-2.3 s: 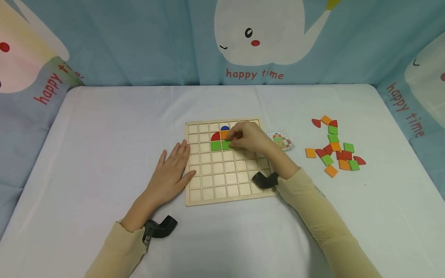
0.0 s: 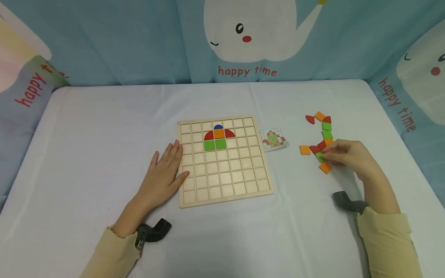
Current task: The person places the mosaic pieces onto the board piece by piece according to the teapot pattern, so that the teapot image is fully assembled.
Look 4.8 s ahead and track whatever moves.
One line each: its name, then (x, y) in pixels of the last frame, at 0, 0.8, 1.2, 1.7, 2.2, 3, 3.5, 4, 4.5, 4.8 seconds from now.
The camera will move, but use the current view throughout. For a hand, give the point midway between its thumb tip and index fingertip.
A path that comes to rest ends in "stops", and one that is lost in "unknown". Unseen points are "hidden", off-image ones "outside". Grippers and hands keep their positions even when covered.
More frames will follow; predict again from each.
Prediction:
green square tile: (320, 157) (321, 155) (319, 156) (319, 156) (318, 156) (290, 145) (265, 138) (240, 137) (235, 143) (235, 143)
right hand: (321, 153) (321, 157) (319, 158) (319, 158) (318, 157) (287, 146) (261, 139) (236, 139) (232, 143) (233, 143)

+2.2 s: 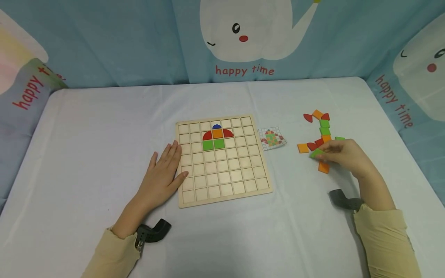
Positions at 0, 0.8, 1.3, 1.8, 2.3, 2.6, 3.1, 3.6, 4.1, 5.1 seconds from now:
green square tile: (316, 154) (288, 143) (263, 137) (238, 136) (234, 142) stops
right hand: (316, 155) (285, 144) (259, 138) (234, 138) (230, 143) (231, 143) (230, 138) (228, 138) (228, 138) (229, 132)

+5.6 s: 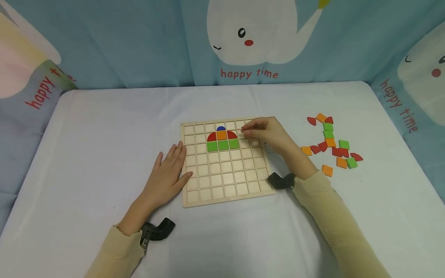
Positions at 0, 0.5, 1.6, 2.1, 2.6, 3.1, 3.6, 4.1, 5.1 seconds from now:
right hand: (239, 131) (269, 129) (309, 142) (314, 145) (313, 148) stops

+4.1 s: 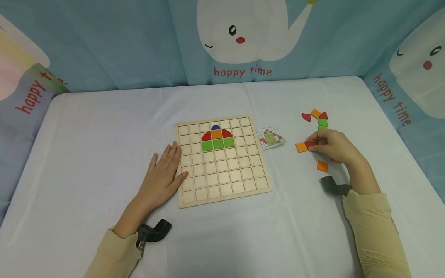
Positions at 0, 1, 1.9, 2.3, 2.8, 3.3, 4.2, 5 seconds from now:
red quarter-circle tile: (309, 144) (308, 144) (313, 138) (298, 132) (277, 124) (261, 122) (244, 137) (240, 142)
right hand: (307, 147) (306, 147) (309, 140) (296, 131) (274, 124) (257, 121) (241, 136) (238, 141)

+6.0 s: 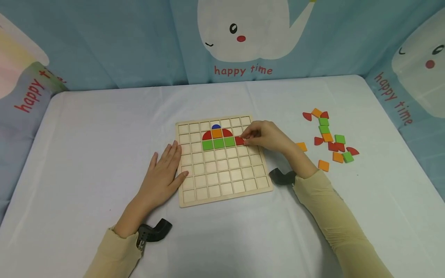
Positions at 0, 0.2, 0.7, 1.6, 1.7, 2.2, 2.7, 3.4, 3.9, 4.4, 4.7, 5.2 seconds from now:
orange square tile: (301, 147) (301, 147) (301, 147) (301, 147) (301, 147) (300, 147) (300, 147) (302, 147) (301, 147) (302, 146) (303, 143) (304, 138)
right hand: (239, 141) (242, 137) (273, 128) (300, 138) (300, 140) (300, 144) (300, 147) (301, 148) (301, 148) (300, 146) (301, 143) (303, 137)

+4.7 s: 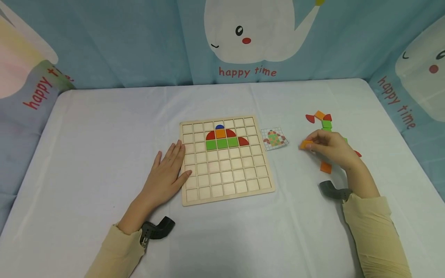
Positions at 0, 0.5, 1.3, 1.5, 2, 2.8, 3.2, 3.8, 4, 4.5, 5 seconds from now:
orange square tile: (306, 144) (308, 140) (286, 132) (273, 130) (241, 132) (217, 147) (214, 153) stops
right hand: (304, 145) (306, 139) (284, 130) (270, 130) (238, 131) (214, 147) (210, 152) stops

